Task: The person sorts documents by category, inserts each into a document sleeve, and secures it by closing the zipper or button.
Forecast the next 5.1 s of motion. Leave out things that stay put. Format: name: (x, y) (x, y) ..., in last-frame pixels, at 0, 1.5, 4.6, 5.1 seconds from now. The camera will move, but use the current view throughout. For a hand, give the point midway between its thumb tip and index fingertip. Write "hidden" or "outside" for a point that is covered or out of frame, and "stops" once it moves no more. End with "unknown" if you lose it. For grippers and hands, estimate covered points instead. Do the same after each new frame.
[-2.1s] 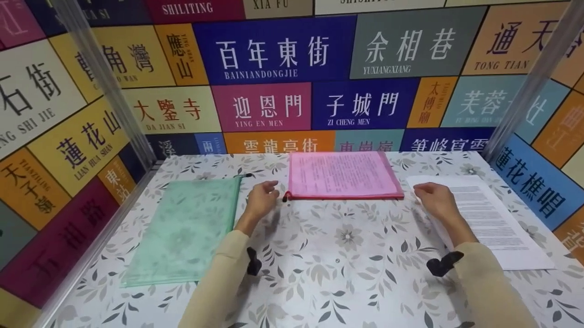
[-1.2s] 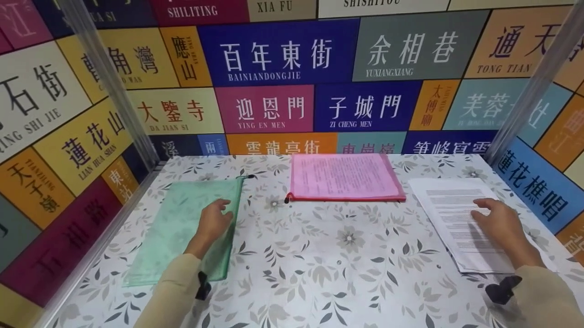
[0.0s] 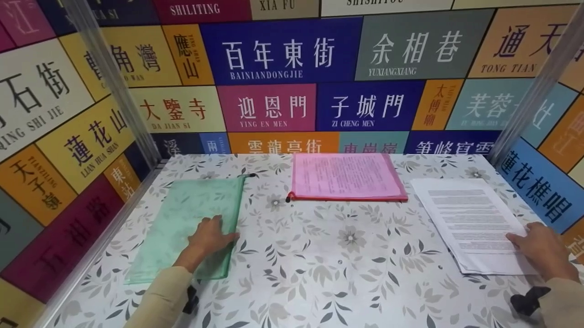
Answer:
left hand: (234, 221) (227, 219) (228, 219) (222, 214)

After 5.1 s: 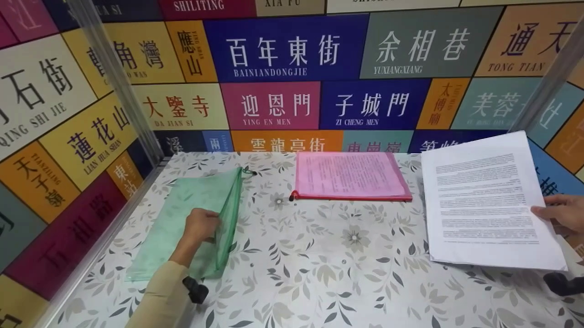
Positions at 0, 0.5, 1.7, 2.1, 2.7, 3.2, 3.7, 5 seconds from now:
green translucent zipper sleeve: (190, 224) (192, 226) (206, 227) (212, 227) (220, 229) (224, 232) stops
stack of white printed documents: hidden (470, 189) (395, 191) (372, 192) (336, 195) (318, 204) (313, 215) (308, 211)
left hand: (225, 213) (226, 213) (241, 211) (245, 211) (252, 212) (258, 215) (260, 215) (266, 217)

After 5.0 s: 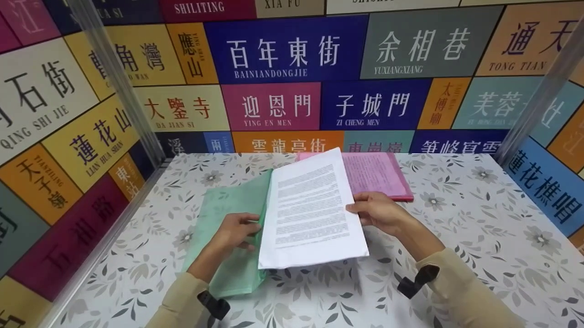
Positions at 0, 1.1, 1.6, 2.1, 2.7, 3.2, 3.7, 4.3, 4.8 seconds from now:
stack of white printed documents: (308, 211) (308, 218) (306, 220) (302, 223) (299, 221) (291, 223) (279, 223) (273, 222) (265, 223)
right hand: (350, 202) (341, 194) (339, 201) (338, 202) (335, 199) (329, 203) (318, 204) (314, 202) (305, 203)

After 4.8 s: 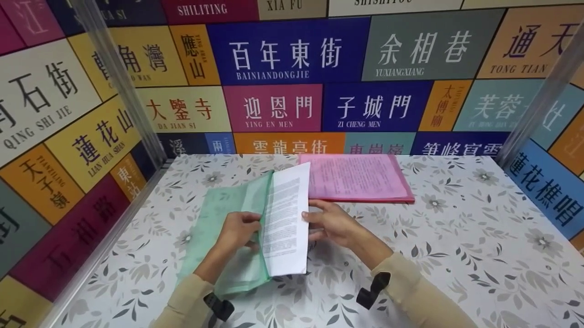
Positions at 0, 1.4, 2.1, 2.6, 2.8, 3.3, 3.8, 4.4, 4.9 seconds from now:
green translucent zipper sleeve: (228, 234) (230, 234) (233, 234) (243, 234) (242, 233) (235, 230) (241, 229) (256, 229) (259, 215)
stack of white printed documents: (266, 224) (254, 228) (250, 228) (249, 231) (248, 231) (242, 229) (247, 228) (260, 229) (261, 215)
left hand: (267, 217) (268, 217) (273, 218) (279, 219) (277, 218) (269, 216) (262, 219) (259, 226) (249, 222)
right hand: (306, 204) (295, 206) (286, 209) (286, 210) (284, 211) (293, 205) (325, 179) (323, 189) (319, 199)

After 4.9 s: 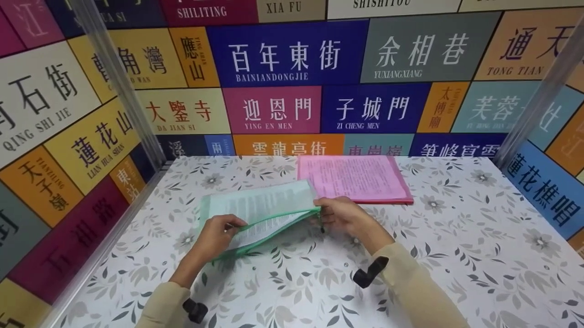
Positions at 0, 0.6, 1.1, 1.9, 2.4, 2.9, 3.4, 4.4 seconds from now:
green translucent zipper sleeve: (258, 217) (254, 217) (247, 219) (244, 218) (247, 217) (250, 214) (253, 213) (257, 212)
stack of white printed documents: (261, 216) (257, 215) (250, 217) (247, 216) (250, 215) (253, 213) (256, 211) (259, 210)
left hand: (249, 224) (273, 222) (303, 231) (309, 234) (296, 231) (274, 231) (245, 233) (202, 240)
right hand: (319, 201) (312, 199) (306, 204) (304, 207) (306, 208) (310, 208) (313, 208) (315, 210)

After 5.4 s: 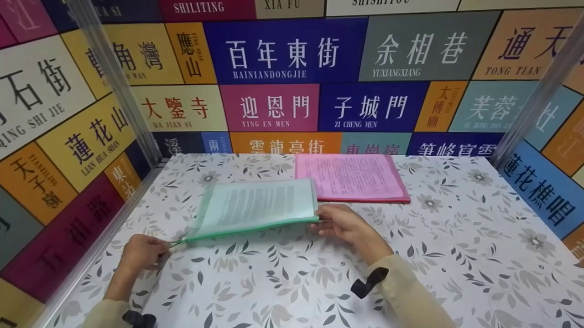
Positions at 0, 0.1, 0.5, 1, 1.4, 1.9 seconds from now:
green translucent zipper sleeve: (257, 209) (258, 209) (258, 208) (255, 207) (250, 202) (241, 191)
stack of white printed documents: (259, 207) (259, 207) (260, 206) (257, 205) (253, 200) (244, 190)
left hand: (174, 243) (172, 244) (174, 242) (178, 227) (171, 217) (167, 205)
right hand: (318, 209) (319, 209) (320, 207) (318, 206) (312, 201) (298, 191)

